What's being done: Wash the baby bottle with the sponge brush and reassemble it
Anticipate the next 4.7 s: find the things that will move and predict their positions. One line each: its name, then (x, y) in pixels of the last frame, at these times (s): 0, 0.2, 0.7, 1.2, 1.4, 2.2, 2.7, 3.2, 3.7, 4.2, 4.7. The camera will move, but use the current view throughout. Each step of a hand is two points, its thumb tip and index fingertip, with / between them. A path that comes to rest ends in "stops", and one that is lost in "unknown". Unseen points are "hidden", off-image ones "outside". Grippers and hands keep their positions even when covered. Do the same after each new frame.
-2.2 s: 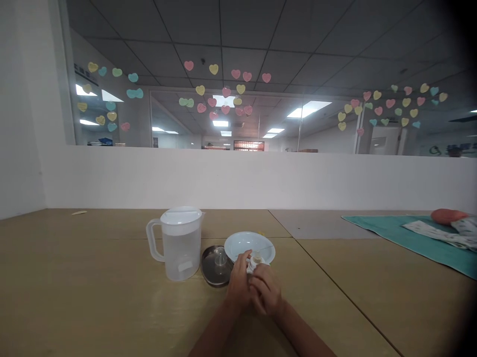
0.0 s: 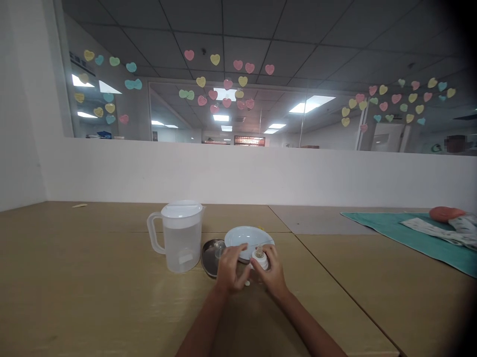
clear dome bottle cap: (219, 251) (219, 247) (218, 239) (257, 252) (256, 252) (257, 253) (258, 252) (259, 251) (280, 248) (266, 248) hidden
left hand: (246, 263)/(247, 245) (221, 249)/(221, 235) (223, 243)/(217, 236) (255, 260)/(257, 244) (255, 260)/(256, 243) (253, 259)/(255, 243) (259, 269)/(247, 240) (259, 267)/(253, 247) stops
right hand: (254, 258)/(257, 252) (255, 260)/(257, 250) (256, 263)/(257, 246) (255, 263)/(262, 240) (257, 262)/(261, 242) (257, 261)/(261, 242) (259, 259)/(260, 242) (258, 256)/(262, 239) (272, 252)/(285, 238) (271, 253)/(262, 240) (265, 246)/(257, 240)

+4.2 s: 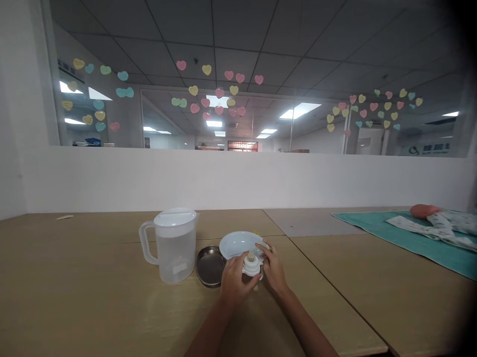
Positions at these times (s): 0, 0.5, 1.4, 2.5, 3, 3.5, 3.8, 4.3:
white bottle collar ring: (252, 264) (250, 263) (249, 264) (245, 259) (260, 228) (261, 233) (260, 236) (256, 238)
translucent bottle nipple: (252, 257) (249, 255) (249, 258) (243, 257) (262, 224) (261, 230) (259, 234) (254, 235)
right hand: (266, 258)/(256, 245) (259, 252)/(251, 246) (259, 254)/(256, 242) (248, 262)/(246, 257) (265, 226)/(262, 226) (263, 232)/(262, 233) (261, 235)/(259, 231) (253, 242)/(253, 232)

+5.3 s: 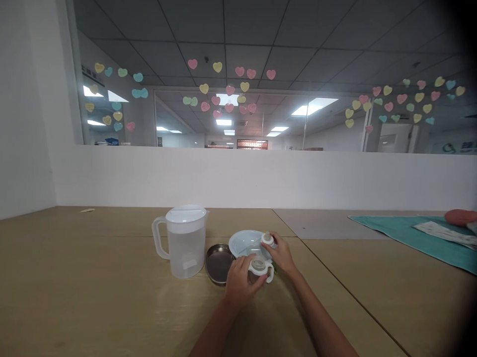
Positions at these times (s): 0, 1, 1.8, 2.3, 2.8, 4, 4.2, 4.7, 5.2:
white bottle collar ring: (268, 240) hidden hidden hidden hidden hidden hidden hidden (260, 252)
translucent lidded pitcher: (186, 242) (186, 242) (187, 236) (215, 235) (215, 229) (188, 235) stops
left hand: (264, 275)/(258, 257) (259, 272)/(243, 244) (200, 242)/(169, 242) (217, 250)/(202, 231) (215, 250)/(191, 231) (197, 247)/(169, 242) (197, 247)/(168, 242) (215, 247)/(204, 234) (251, 249)/(251, 258)
right hand: (264, 242)/(266, 235) (274, 247)/(262, 231) (273, 249)/(266, 240) (277, 246)/(270, 239) (278, 245)/(271, 239) (286, 241)/(280, 236) (288, 242)/(284, 237) (279, 253)/(278, 255) (274, 255)/(272, 255)

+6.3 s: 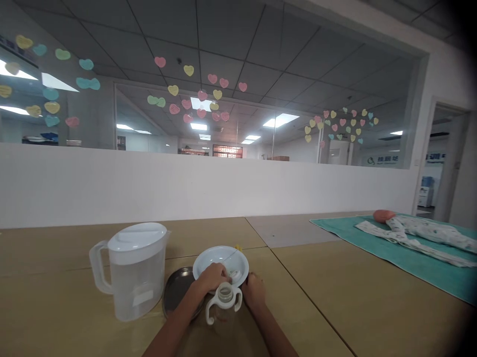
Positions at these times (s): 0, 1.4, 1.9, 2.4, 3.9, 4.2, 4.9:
translucent bottle nipple: hidden (216, 269) (212, 267) (210, 267) (197, 253) (200, 256) (189, 264)
yellow sponge brush with green handle: (241, 254) (241, 254) (245, 260) (270, 253) (227, 277) (226, 272) (233, 268)
left hand: (228, 281)/(226, 282) (216, 269)/(211, 252) (214, 270)/(211, 253) (213, 269)/(211, 257) (198, 261)/(189, 256) (201, 262)/(190, 258) (190, 267)/(184, 265)
right hand: (246, 278)/(244, 281) (248, 277)/(245, 278) (239, 290)/(241, 279) (271, 273)/(269, 270) (242, 271)/(249, 283) (242, 269)/(245, 278) (248, 265)/(250, 267)

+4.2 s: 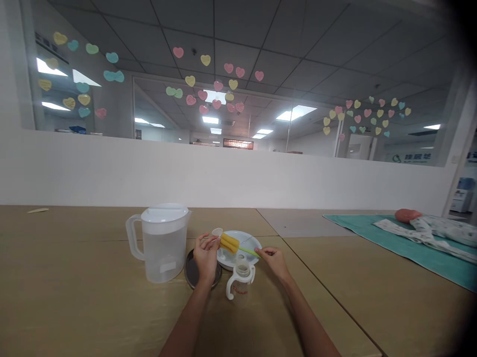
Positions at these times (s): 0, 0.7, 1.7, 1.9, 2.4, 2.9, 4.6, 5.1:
clear dome bottle cap: hidden hidden (219, 247) (220, 246) (219, 246) (217, 245) hidden (194, 260)
translucent bottle nipple: (217, 233) (207, 240) hidden hidden hidden hidden hidden hidden
yellow sponge brush with green handle: (241, 249) (247, 247) (254, 233) (247, 242) (248, 248) (249, 244) (264, 245) (259, 250)
left hand: (219, 238)/(208, 235) (208, 243)/(202, 241) (223, 243)/(225, 241) (224, 248)/(223, 235) (232, 254)/(238, 236) (223, 240)/(213, 229) (203, 256)/(207, 244) (234, 257)/(238, 260)
right hand: (256, 248)/(258, 257) (261, 245)/(262, 248) (273, 239)/(271, 242) (268, 241)/(268, 241) (267, 239)/(264, 245) (272, 238)/(268, 242) (291, 237)/(282, 243) (274, 239)/(269, 248)

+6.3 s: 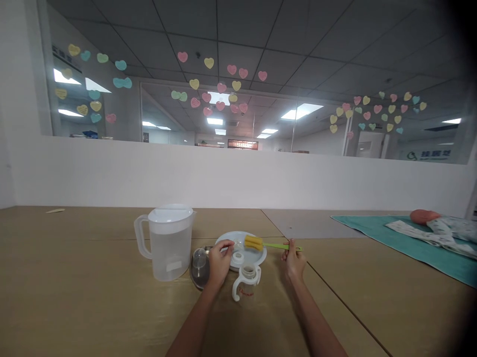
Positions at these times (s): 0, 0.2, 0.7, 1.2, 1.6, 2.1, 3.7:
thin bottle straw with white end: (230, 246) (228, 247) (225, 245) (214, 266) hidden hidden hidden
yellow sponge brush with green handle: (266, 245) (261, 246) (265, 243) (273, 242) (271, 243) (254, 253) (259, 251)
left hand: (232, 246)/(234, 244) (230, 244)/(231, 242) (220, 245)/(224, 241) (208, 257)/(213, 260) (217, 252)/(222, 250) (233, 257)/(236, 256) (232, 255)/(235, 241)
right hand: (293, 238)/(285, 244) (287, 236)/(281, 244) (288, 239)/(282, 245) (298, 244)/(292, 249) (298, 242)/(290, 247) (270, 241)/(265, 249) (281, 238)/(277, 246)

